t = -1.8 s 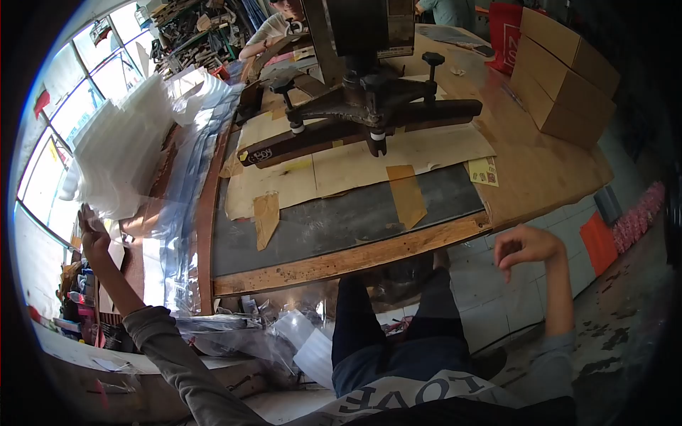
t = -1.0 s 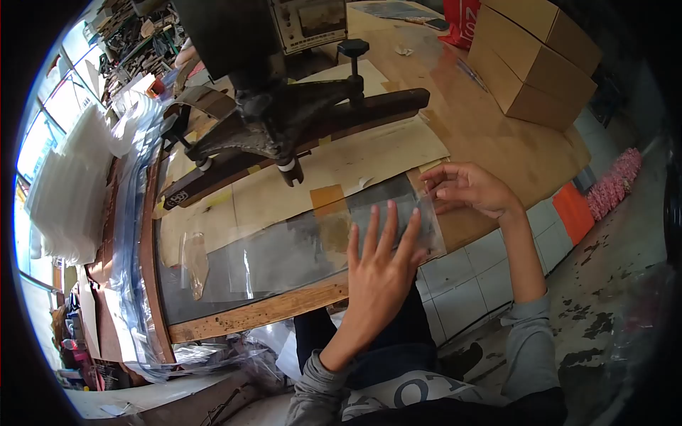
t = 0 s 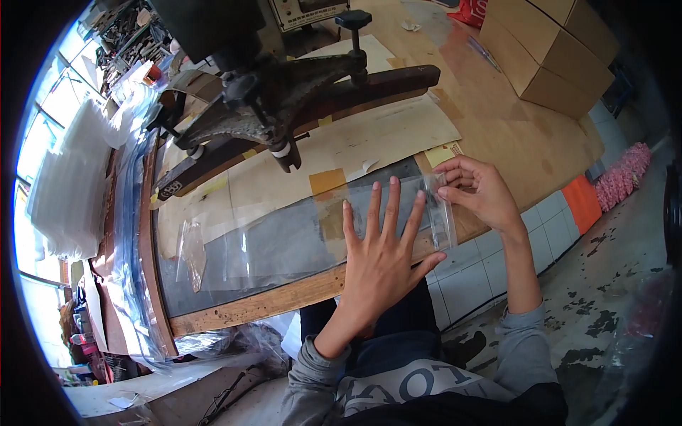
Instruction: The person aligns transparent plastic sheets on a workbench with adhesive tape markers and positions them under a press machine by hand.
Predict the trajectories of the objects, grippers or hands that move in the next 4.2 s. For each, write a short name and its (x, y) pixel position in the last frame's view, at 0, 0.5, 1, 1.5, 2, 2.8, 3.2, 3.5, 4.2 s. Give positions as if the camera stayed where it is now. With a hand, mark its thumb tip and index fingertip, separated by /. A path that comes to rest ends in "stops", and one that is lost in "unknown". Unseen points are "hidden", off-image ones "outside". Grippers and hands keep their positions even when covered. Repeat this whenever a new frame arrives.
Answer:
narrow clear plastic sleeve: (320, 232) (280, 259) (205, 308) (230, 340) (76, 223) hidden hidden hidden hidden
left hand: (440, 253)/(422, 196) (334, 181)/(325, 177) (173, 236)/(172, 219) (246, 391)/(231, 379) (93, 267)/(90, 255) (240, 309)/(208, 291) (240, 307)/(203, 291) (242, 309)/(204, 292) (234, 306)/(205, 291)
right hand: (439, 192)/(434, 172) (413, 162)/(394, 117) (292, 210)/(289, 179) (194, 209)/(202, 194) (53, 158)/(57, 139) (428, 245)/(414, 211) (428, 248)/(415, 211) (428, 249)/(416, 211) (470, 250)/(496, 249)

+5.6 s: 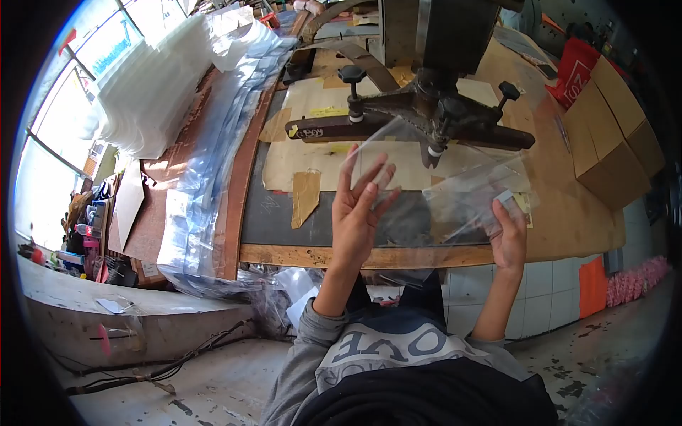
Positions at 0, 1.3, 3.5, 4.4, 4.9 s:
wide clear plastic sheet: (437, 192) (419, 194) hidden (371, 218) (366, 218)
left hand: (371, 184)/(352, 149) (255, 186)/(244, 171) unknown
right hand: (496, 202)/(490, 182) (571, 199)/(574, 198) unknown

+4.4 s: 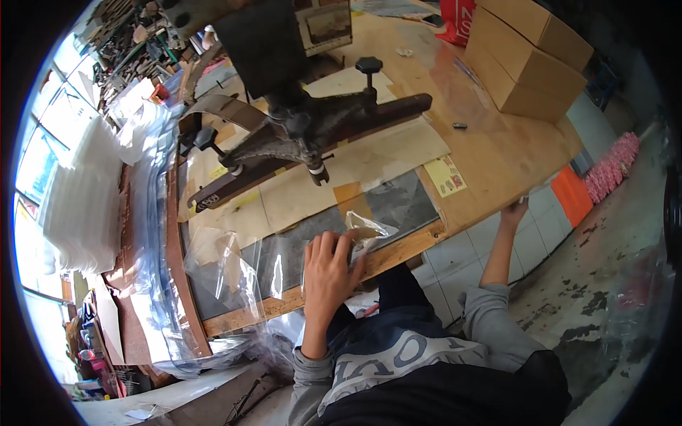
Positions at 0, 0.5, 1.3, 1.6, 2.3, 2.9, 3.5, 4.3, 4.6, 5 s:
wide clear plastic sheet: (286, 259) (281, 261) (324, 320) hidden hidden hidden hidden hidden hidden hidden
bunch of clear plastic sheets: hidden (522, 135) (488, 144) (482, 140) (477, 130) stops
narrow clear plastic sleeve: hidden hidden hidden hidden (319, 318) (345, 249) (345, 239) (344, 230) (343, 229) (335, 231)
left hand: (360, 256)/(352, 234) (358, 257)/(361, 232) (357, 330)/(366, 301) (364, 354)/(351, 329) (260, 279)/(243, 253) (333, 243)/(325, 216) (320, 228)/(317, 203) (318, 232)/(314, 203) (321, 233)/(312, 206) (363, 292)/(343, 246)
right hand: (528, 191)/(516, 184) (584, 158)/(597, 135) (504, 200)/(509, 178) (497, 228)/(505, 192) (354, 327)/(347, 306) (368, 216)/(362, 207) (360, 206)/(357, 195) (359, 208)/(355, 194) stops

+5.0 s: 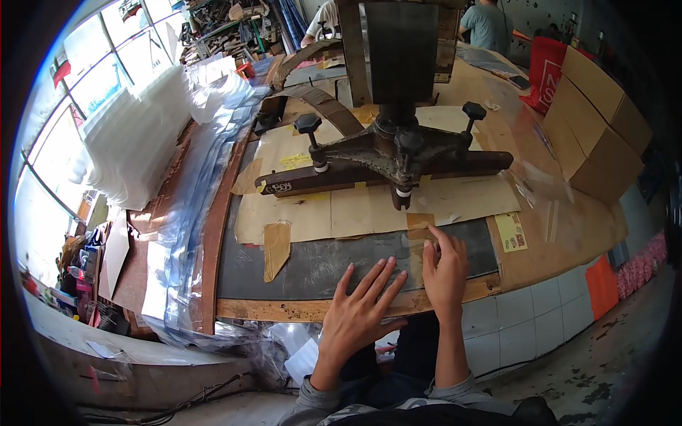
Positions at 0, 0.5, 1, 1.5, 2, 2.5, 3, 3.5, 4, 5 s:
narrow clear plastic sleeve: (400, 256) (400, 254) (399, 251) (399, 250) (399, 251) (400, 264) (397, 331) (417, 311) (420, 308) (428, 299)
left hand: (405, 325)/(405, 273) (389, 319)/(405, 274) (393, 305)/(404, 274) (391, 306)/(404, 275) (391, 306)/(404, 274) (397, 305)/(384, 282) (370, 307)/(367, 271) (391, 335)/(389, 287) (394, 307)/(406, 282) (392, 286)/(390, 258)
right hand: (428, 244)/(432, 229) (429, 249)/(432, 237) (427, 252)/(433, 239) (427, 252)/(432, 238) (426, 250)/(432, 236) (426, 243)/(429, 232) (424, 360)/(431, 333) (456, 310)/(459, 283) (468, 298)/(457, 299) (471, 288)/(483, 273)

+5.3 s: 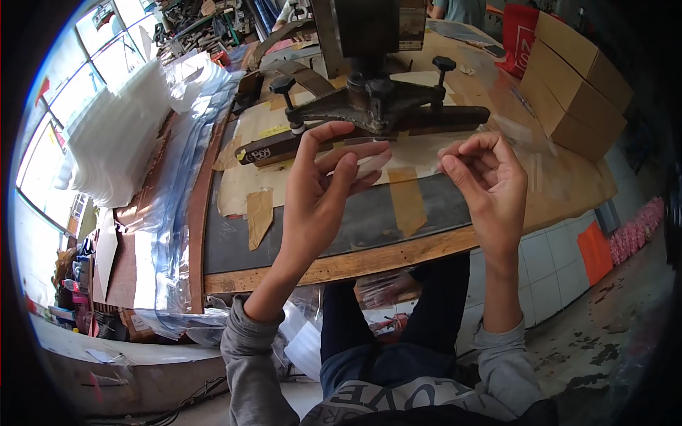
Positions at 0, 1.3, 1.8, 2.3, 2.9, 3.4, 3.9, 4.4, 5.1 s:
narrow clear plastic sleeve: (403, 186) (381, 204) stops
left hand: (349, 153)/(349, 128) (360, 196)/(354, 160) (359, 187)/(355, 153) (360, 185)/(356, 152) (360, 184)/(348, 154) (360, 181)/(349, 151) (358, 178)/(349, 149) (356, 172)/(348, 145) (354, 173)/(349, 146)
right hand: (448, 157)/(460, 151) (395, 178)/(397, 156) (399, 169)/(398, 151) (400, 167)/(399, 149) (402, 167)/(400, 148) (401, 162)/(401, 145) (404, 160)/(408, 156) (405, 157)/(405, 148) (405, 159)/(401, 144)

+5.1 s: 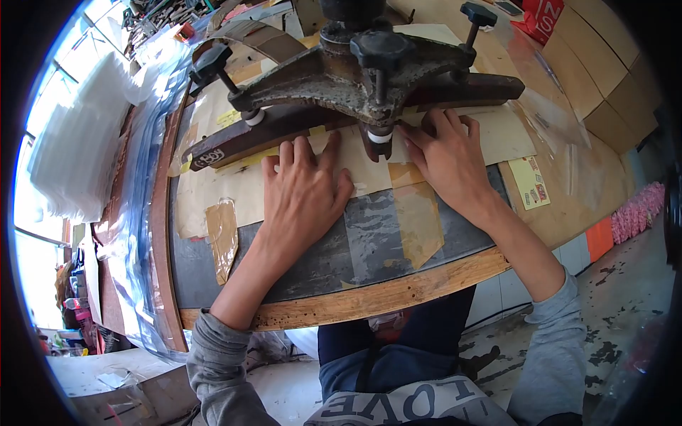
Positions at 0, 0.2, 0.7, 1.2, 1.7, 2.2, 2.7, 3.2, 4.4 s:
left hand: (340, 174)/(331, 133) (338, 172)/(330, 131) (335, 175)/(328, 132) (335, 176)/(328, 133) (333, 176)/(329, 130) (410, 321)/(400, 263) (386, 287)/(399, 258) stops
right hand: (413, 147)/(407, 125) (412, 146)/(406, 125) (412, 146)/(406, 123) (412, 146)/(405, 124) (411, 147)/(404, 125) (412, 144)/(405, 127) (453, 245)/(452, 223) (460, 244)/(457, 230) (451, 245)/(450, 237)

